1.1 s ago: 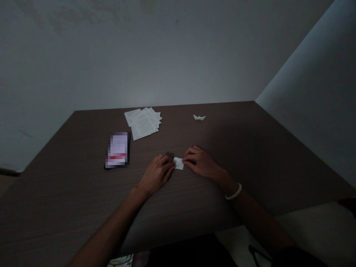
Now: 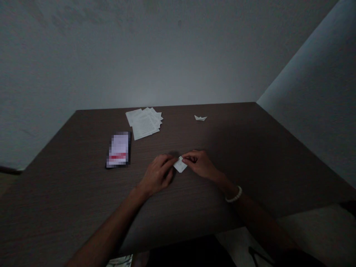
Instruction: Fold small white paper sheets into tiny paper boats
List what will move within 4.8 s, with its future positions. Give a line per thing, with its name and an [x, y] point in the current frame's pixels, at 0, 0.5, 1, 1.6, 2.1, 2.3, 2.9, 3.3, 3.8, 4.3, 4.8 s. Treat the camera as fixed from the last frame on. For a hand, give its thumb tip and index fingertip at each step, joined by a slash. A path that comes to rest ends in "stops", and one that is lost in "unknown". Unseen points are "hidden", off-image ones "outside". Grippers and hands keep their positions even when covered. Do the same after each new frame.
left hand: [172, 170]/[178, 161] [177, 172]/[179, 170] [177, 169]/[177, 169] [179, 170]/[179, 169] [175, 167]/[176, 167] [173, 166]/[175, 166] [174, 164]/[175, 166] [177, 163]/[175, 167] [175, 163]/[173, 166] [175, 164]/[173, 165] [175, 168]/[178, 170]
right hand: [183, 160]/[180, 160] [183, 161]/[181, 160] [186, 167]/[184, 167] [184, 168]/[184, 167] [184, 166]/[185, 166] [184, 165]/[185, 166] [182, 163]/[185, 164] [182, 163]/[185, 165] [181, 163]/[184, 164] [181, 163]/[181, 164] [181, 161]/[181, 161]

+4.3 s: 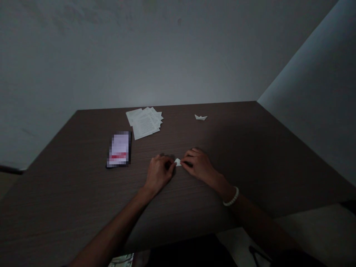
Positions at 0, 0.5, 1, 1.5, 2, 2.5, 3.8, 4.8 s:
left hand: [175, 163]/[174, 165] [175, 167]/[179, 170] [175, 171]/[180, 170] [176, 171]/[180, 165] [176, 170]/[179, 168] [176, 173]/[179, 170] [176, 175]/[180, 170] [178, 176]/[183, 169]

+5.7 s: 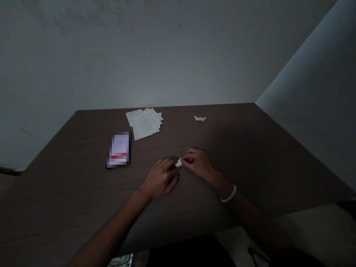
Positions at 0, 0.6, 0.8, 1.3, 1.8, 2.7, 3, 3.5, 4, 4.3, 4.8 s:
left hand: [178, 177]/[182, 170] [177, 175]/[180, 171] [177, 175]/[180, 170] [173, 171]/[179, 166] [171, 172]/[179, 168] [168, 173]/[179, 168] [167, 173]/[178, 168] [176, 174]/[178, 168] [177, 171]/[177, 168] [176, 170]/[178, 167] [174, 168]/[173, 169]
right hand: [182, 160]/[181, 161] [184, 156]/[183, 158] [183, 158]/[182, 159] [181, 164]/[181, 162] [180, 168]/[182, 163] [179, 170]/[183, 164] [178, 174]/[183, 163] [180, 168]/[181, 162] [180, 169]/[180, 166] [179, 167]/[180, 166] [181, 166]/[179, 166]

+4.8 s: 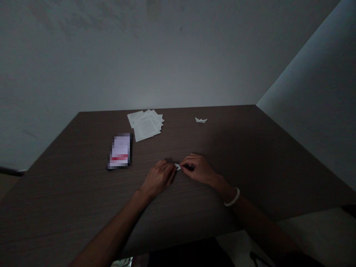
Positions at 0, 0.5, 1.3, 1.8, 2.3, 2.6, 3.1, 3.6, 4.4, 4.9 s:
left hand: [175, 170]/[174, 170] [175, 166]/[176, 166] [174, 165]/[178, 165] [174, 165]/[176, 164] [174, 167]/[181, 164] [174, 170]/[181, 167] [175, 174]/[181, 169] [177, 174]/[181, 173] [180, 176]/[182, 173] [180, 176]/[183, 170]
right hand: [183, 167]/[180, 168] [179, 165]/[177, 163] [180, 163]/[178, 162] [180, 164]/[176, 162] [182, 166]/[176, 166] [185, 166]/[177, 168] [188, 166]/[178, 169] [185, 167]/[181, 167] [182, 161]/[183, 163] [186, 163]/[187, 165]

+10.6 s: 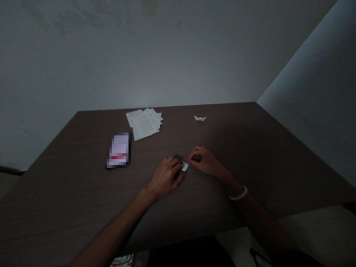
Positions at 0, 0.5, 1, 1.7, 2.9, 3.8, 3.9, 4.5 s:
small folded white paper: [185, 166] [183, 166] [181, 163] [179, 166] [178, 167] stops
left hand: [184, 173]/[183, 172] [184, 171]/[185, 167] [179, 165]/[181, 166] [179, 168]/[180, 167] stops
right hand: [189, 161]/[189, 161] [188, 167]/[185, 164] [184, 163]/[184, 165] [181, 166]/[180, 167] [183, 166]/[181, 167] [181, 168]/[181, 170] stops

